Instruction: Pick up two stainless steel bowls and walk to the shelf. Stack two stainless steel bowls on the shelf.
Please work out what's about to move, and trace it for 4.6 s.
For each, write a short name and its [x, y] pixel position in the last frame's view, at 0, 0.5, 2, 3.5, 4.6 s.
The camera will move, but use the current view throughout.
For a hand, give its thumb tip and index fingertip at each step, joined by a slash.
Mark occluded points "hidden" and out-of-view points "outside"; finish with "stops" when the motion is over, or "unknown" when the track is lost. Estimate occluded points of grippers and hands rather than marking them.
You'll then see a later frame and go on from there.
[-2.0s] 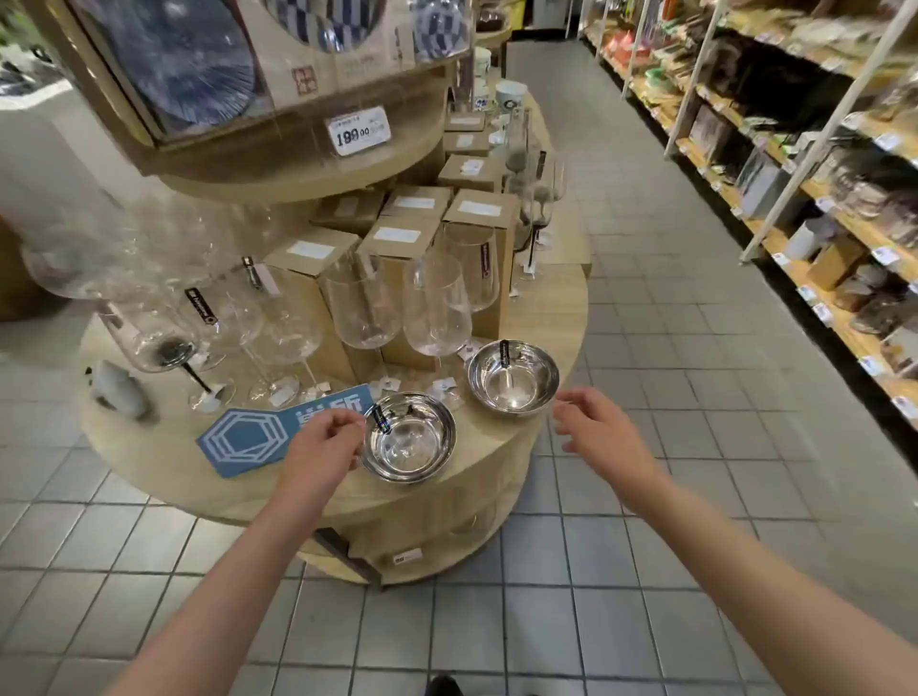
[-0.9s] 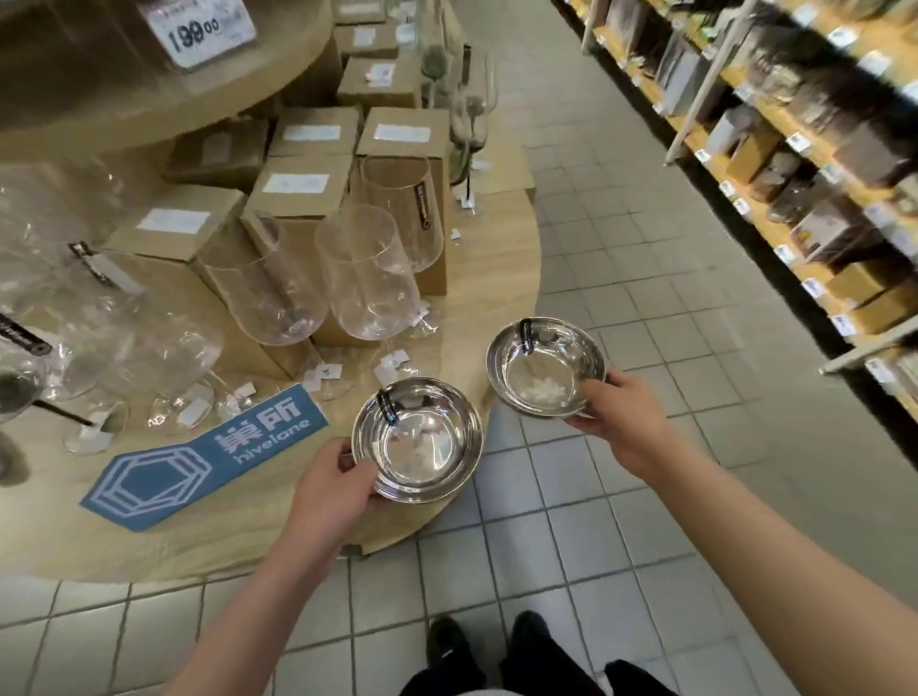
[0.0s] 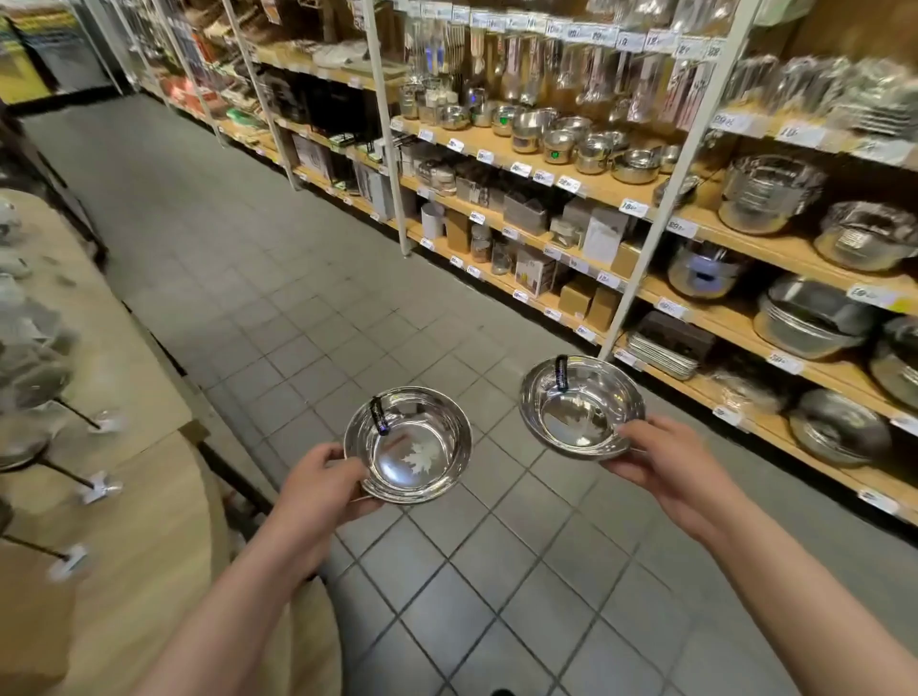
shiny wide-rimmed steel bowl: [407, 443] [405, 307] [420, 128] [466, 135] [471, 144]
shiny wide-rimmed steel bowl: [581, 406] [524, 276] [479, 115] [480, 116] [470, 128]
left hand: [367, 473]/[370, 463] [379, 322]/[380, 317] [406, 131]/[405, 127] [458, 133]/[465, 125] [457, 136]/[457, 138]
right hand: [614, 434]/[606, 426] [547, 294]/[546, 293] [488, 129]/[487, 131] stops

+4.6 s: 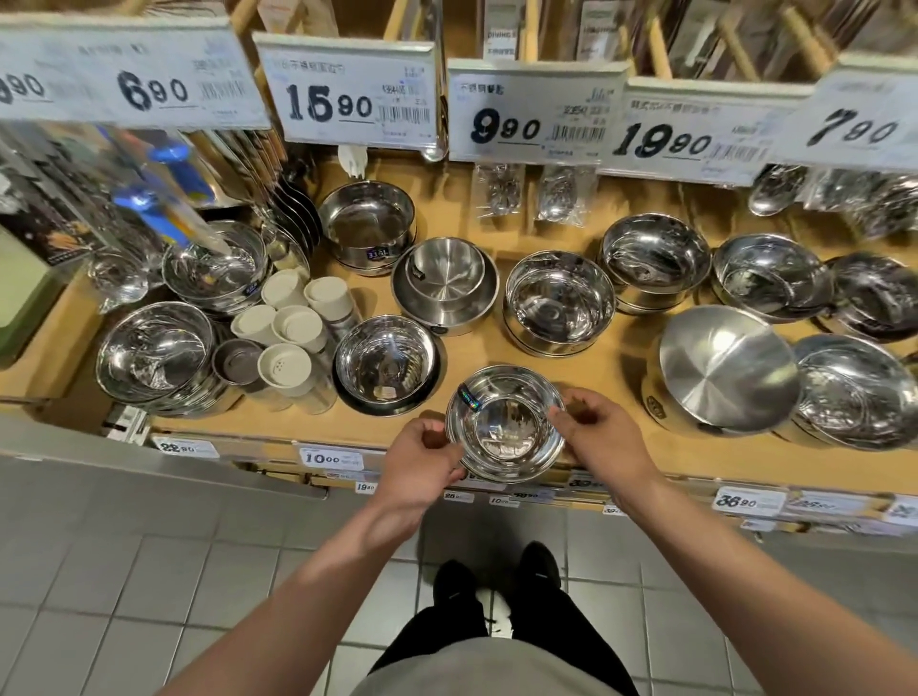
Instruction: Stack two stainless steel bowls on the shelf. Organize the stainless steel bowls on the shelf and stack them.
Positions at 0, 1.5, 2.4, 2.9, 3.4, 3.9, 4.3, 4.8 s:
shiny wide-rimmed steel bowl: [506, 422] [519, 413] [511, 410] [515, 412] [517, 412] [522, 406] [549, 419] [549, 419]
left hand: [460, 446]/[452, 436] [476, 425]/[472, 391] [459, 412]/[452, 386] [460, 413]/[461, 397] [468, 408]/[473, 393] [470, 411]/[467, 397] [484, 405]/[479, 389] [577, 416]/[590, 421]
right hand: [546, 409]/[550, 395] [565, 410]/[568, 426] [566, 405]/[567, 425] [566, 412]/[562, 420] [574, 416]/[569, 430] [573, 418]/[570, 424] [672, 457]/[660, 456] [774, 457]/[783, 439]

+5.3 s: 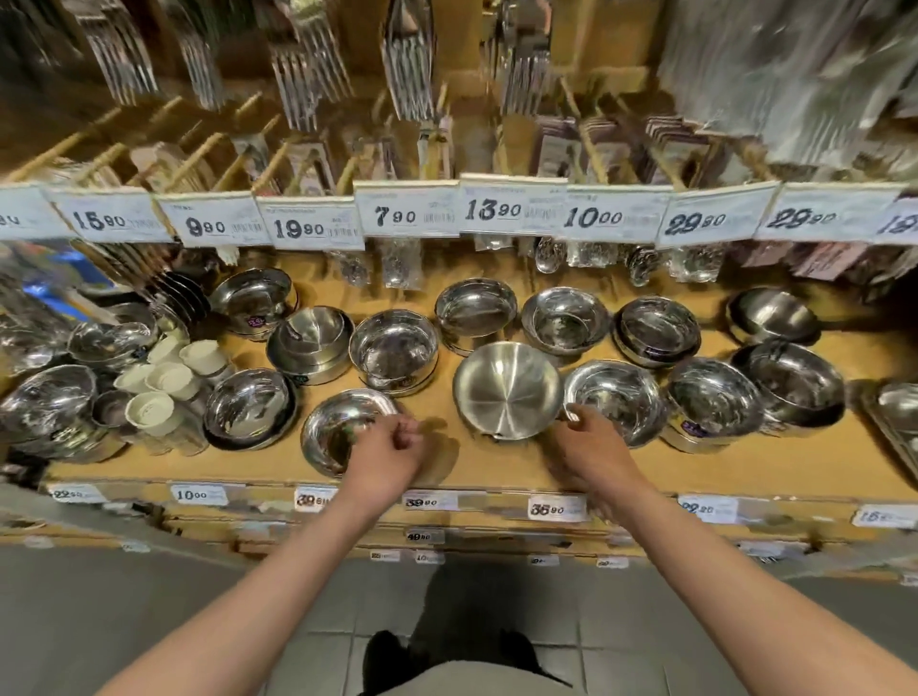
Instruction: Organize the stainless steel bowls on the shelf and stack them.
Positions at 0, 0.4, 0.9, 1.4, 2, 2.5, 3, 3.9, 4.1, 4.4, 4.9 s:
large brushed steel bowl: [508, 390] [504, 389] [493, 394] [588, 380] [537, 389] [470, 424] [467, 414] stops
small polished steel bowl: hidden hidden hidden [496, 408] [423, 386] [349, 403] [395, 396] [508, 396] [563, 396] [613, 388] [624, 403]
shiny wide-rimmed steel bowl: [615, 400] [615, 400] [615, 400] [615, 400] [615, 400] [615, 400] [615, 400] [634, 376] [688, 366] [747, 376] [776, 389]
left hand: [421, 437]/[424, 434] [398, 463]/[406, 452] [426, 448]/[437, 439] [478, 423]/[467, 422] [399, 404]/[389, 391] [326, 426]/[323, 417] [370, 416]/[369, 403] [479, 416]/[470, 400] [532, 410]/[519, 402] [579, 403]/[567, 398] [587, 412]/[575, 408]
right hand: [542, 420]/[548, 412] [539, 414]/[544, 407] [531, 415]/[545, 404] [632, 410]/[632, 386] [576, 420]/[578, 395] [501, 445]/[509, 430] [511, 442]/[529, 436] [664, 408]/[663, 414] [728, 394]/[743, 400] [796, 408]/[793, 399] [821, 423]/[821, 413]

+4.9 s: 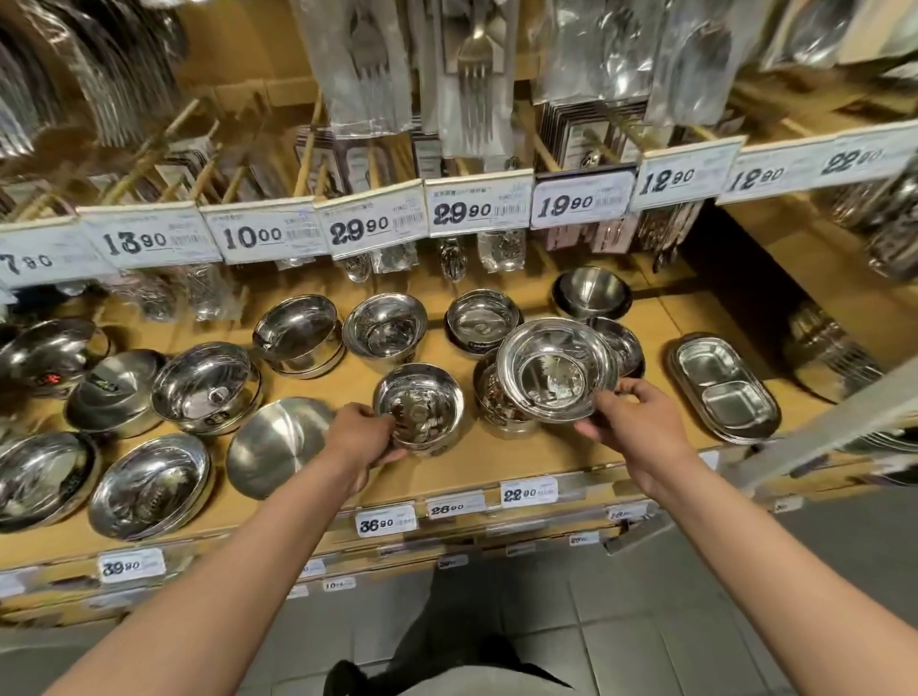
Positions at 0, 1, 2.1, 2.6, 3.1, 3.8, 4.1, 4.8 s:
shiny wide-rimmed steel bowl: [556, 369] [347, 393] [151, 470] [151, 477] [151, 479] [148, 476] [156, 475] [149, 478]
left hand: [394, 420]/[388, 418] [223, 470]/[231, 470] [91, 510]/[99, 492] [102, 515]/[101, 496] [98, 508]/[87, 501] [106, 507]/[95, 500] [107, 503]/[110, 494] [102, 505]/[105, 498]
right hand: [588, 396]/[592, 386] [374, 406]/[376, 399] [180, 467]/[178, 451] [182, 475]/[181, 454] [189, 471]/[189, 467] [200, 460]/[170, 469] [186, 468]/[192, 458] [192, 476]/[181, 475]

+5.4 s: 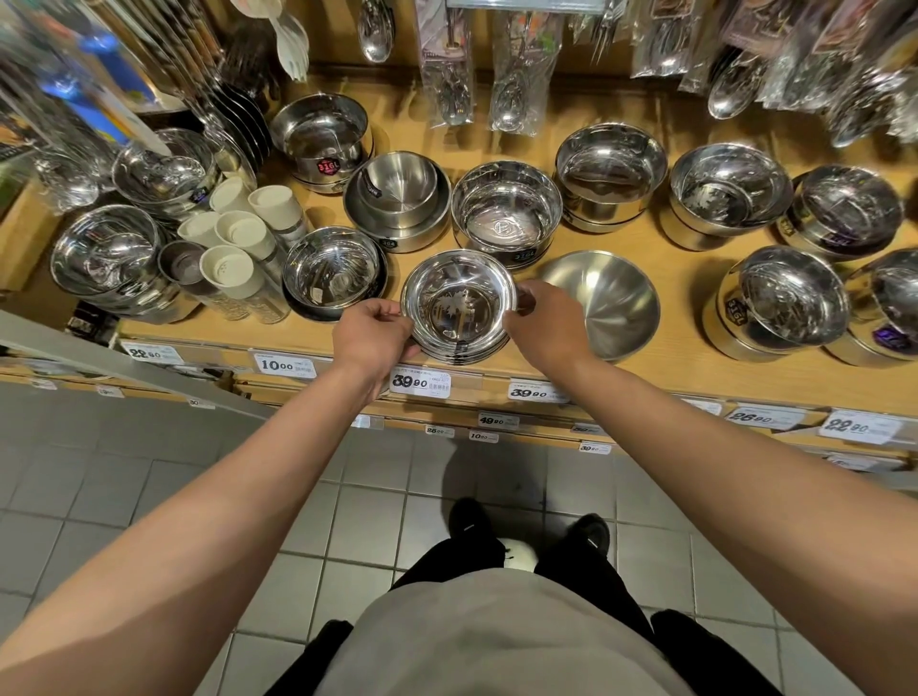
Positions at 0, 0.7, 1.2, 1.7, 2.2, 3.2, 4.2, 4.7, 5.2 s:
small polished steel bowl: [889, 303] [889, 303] [889, 303] [889, 303] [889, 301] outside outside [886, 336] [885, 354]
small brushed steel bowl: hidden hidden hidden hidden [907, 346] [910, 318] outside [790, 277] [756, 294]
left hand: [407, 322]/[408, 316] [430, 283]/[442, 284] [647, 301]/[666, 295] [776, 311]/[792, 312] [766, 325]/[775, 322] [903, 350]/[890, 358] [910, 299]/[888, 286] [773, 313]/[765, 304] [727, 330]/[735, 323]
right hand: [514, 310]/[505, 303] [683, 303]/[665, 301] outside/[902, 385] outside outside outside outside [907, 353]/[908, 340] [864, 291]/[845, 275]

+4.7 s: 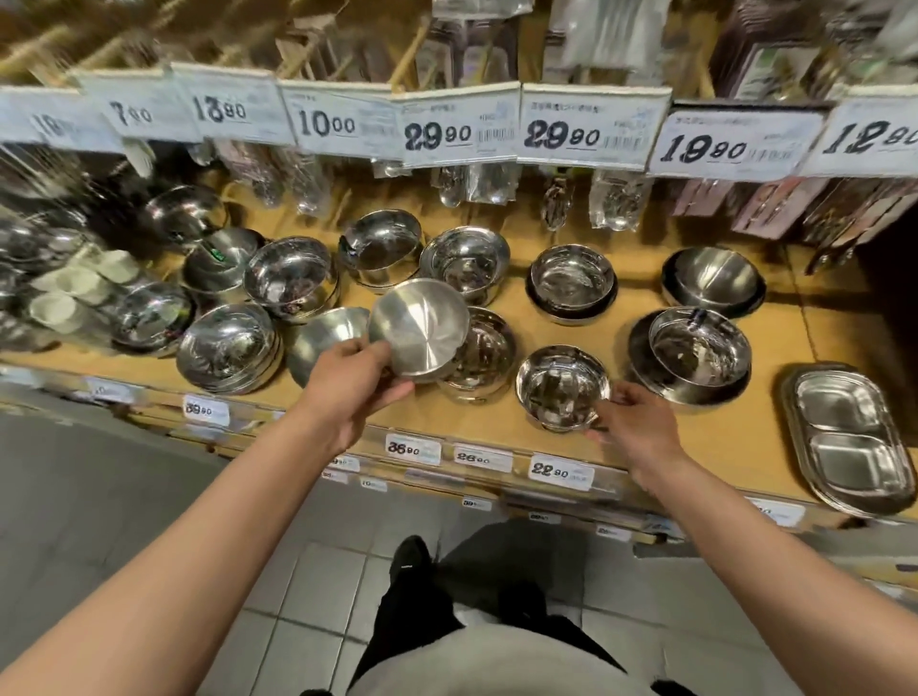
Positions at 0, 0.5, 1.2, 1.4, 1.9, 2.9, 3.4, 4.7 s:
small polished steel bowl: [480, 353] [480, 353] [564, 338] [582, 360] [567, 369] stops
small brushed steel bowl: [419, 329] [398, 342] [436, 337] [457, 347] [468, 354] [453, 350] stops
left hand: [395, 356]/[399, 350] [368, 370]/[371, 364] [411, 357]/[403, 352] [433, 362]/[425, 359] [442, 363]/[439, 364] [488, 362]/[494, 362] [515, 372]/[517, 378] [515, 360]/[522, 370]
right hand: [590, 404]/[590, 392] [507, 344]/[521, 332] [597, 355]/[594, 346] [613, 374]/[609, 370] [603, 374]/[605, 363] [601, 363]/[596, 344] [586, 359]/[590, 348] [608, 390]/[607, 385]

